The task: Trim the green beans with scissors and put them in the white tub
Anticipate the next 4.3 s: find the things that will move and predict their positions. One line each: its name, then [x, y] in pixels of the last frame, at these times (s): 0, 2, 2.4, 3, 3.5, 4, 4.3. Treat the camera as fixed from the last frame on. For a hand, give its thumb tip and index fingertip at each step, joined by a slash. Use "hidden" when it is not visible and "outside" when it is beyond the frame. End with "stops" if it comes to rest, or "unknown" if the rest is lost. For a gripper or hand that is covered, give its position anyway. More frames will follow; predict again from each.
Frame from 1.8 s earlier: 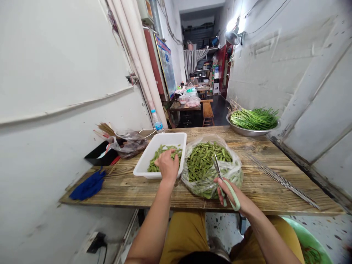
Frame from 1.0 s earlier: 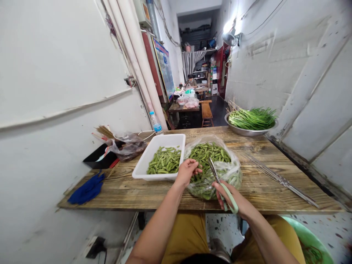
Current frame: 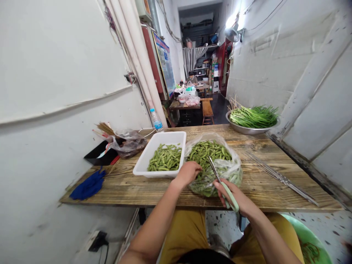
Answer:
scissors with pale green handles: [221, 183] hidden [237, 169] [238, 176] [240, 177] [234, 171] [238, 177]
clear plastic bag of green beans: [212, 164] [204, 156] [205, 161] [208, 161] [210, 162] [210, 160] [212, 160]
left hand: [199, 171]/[204, 171] [207, 171]/[210, 177] [220, 193]/[226, 191] [226, 179]/[223, 168] [222, 186]/[225, 177] [217, 184]/[220, 175] [211, 171]/[215, 166]

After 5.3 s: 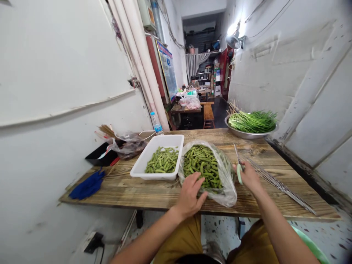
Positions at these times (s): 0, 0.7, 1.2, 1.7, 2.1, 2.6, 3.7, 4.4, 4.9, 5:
scissors with pale green handles: [239, 164] [235, 181] [206, 195] [222, 199] [217, 205] [215, 206] [214, 201] stops
clear plastic bag of green beans: [207, 170] [197, 176] [199, 174] stops
handful of green bean pods: hidden hidden [197, 172] [199, 185] [196, 187] [196, 190] [194, 184] [182, 172] [190, 175] [192, 178]
left hand: [205, 192]/[204, 178] [190, 199]/[196, 195] [199, 171]/[199, 168] [205, 183]/[204, 183] [204, 186]/[205, 188] [204, 189]/[203, 191] [197, 178]/[195, 182] [185, 172]/[185, 170] [194, 174]/[195, 173] [198, 177]/[198, 176]
right hand: [234, 167]/[238, 165] [229, 183]/[234, 179] [207, 190]/[196, 192] [215, 201]/[215, 194] [211, 209]/[216, 194] [211, 209]/[213, 198] [206, 206]/[206, 199] [209, 201]/[208, 199] [207, 205]/[208, 200] [207, 203]/[210, 196]

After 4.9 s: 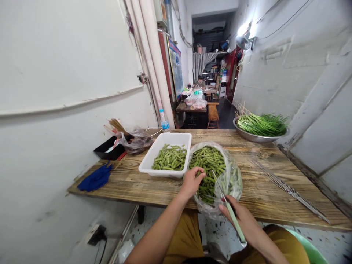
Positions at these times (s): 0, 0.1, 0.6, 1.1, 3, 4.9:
handful of green bean pods: [200, 174] [203, 177] [203, 181] [199, 177] [201, 177] [202, 178]
left hand: [205, 174]/[205, 173] [209, 177]/[209, 176] [212, 180]/[210, 182] [201, 169]/[199, 172] [209, 181]/[210, 178] [204, 174]/[201, 175]

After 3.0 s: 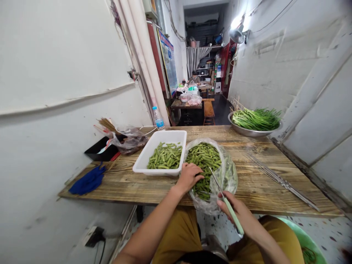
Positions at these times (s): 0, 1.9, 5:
left hand: [205, 177]/[206, 175] [200, 171]/[197, 173] [204, 175]/[205, 173]

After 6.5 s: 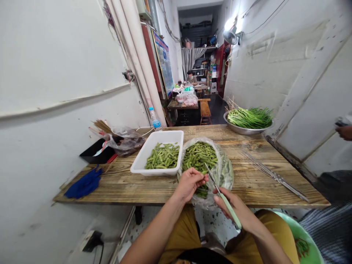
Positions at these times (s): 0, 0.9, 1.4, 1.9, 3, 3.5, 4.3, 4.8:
handful of green bean pods: [200, 178] [187, 180] [197, 179] [196, 176] [185, 172] [196, 168] [197, 175] [196, 176]
left hand: [206, 176]/[199, 176] [195, 181]/[193, 182] [204, 178]/[206, 182] [201, 172]/[197, 173] [192, 174]/[192, 173] [201, 167]/[204, 163] [205, 176]/[206, 180] [204, 177]/[204, 176]
right hand: [214, 198]/[213, 196] [214, 197]/[214, 195] [213, 202]/[211, 191] [215, 198]/[213, 194] [216, 196]/[214, 192] [215, 194]/[216, 186] stops

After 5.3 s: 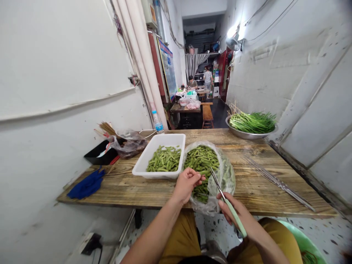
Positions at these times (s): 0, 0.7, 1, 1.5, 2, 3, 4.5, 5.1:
scissors with pale green handles: [225, 199] [218, 196] [223, 195] [226, 198] [222, 195] [221, 197] [230, 198] [223, 196]
handful of green bean pods: [197, 178] [198, 183] [165, 160] hidden hidden hidden hidden hidden
handful of green bean pods: hidden hidden hidden [198, 156] [203, 176] [199, 177] [200, 161] [204, 177]
left hand: [202, 174]/[196, 176] [205, 181]/[203, 179] [175, 164]/[174, 157] [206, 163]/[208, 162] [209, 176]/[209, 174] [206, 177]/[206, 179] [206, 166]/[208, 164] [211, 178]/[210, 174]
right hand: [219, 201]/[217, 201] [210, 200]/[213, 204] [217, 196]/[215, 196] [220, 197]/[218, 199] [216, 197]/[215, 196] [216, 202]/[217, 190] [224, 201]/[224, 196] [216, 198]/[218, 202]

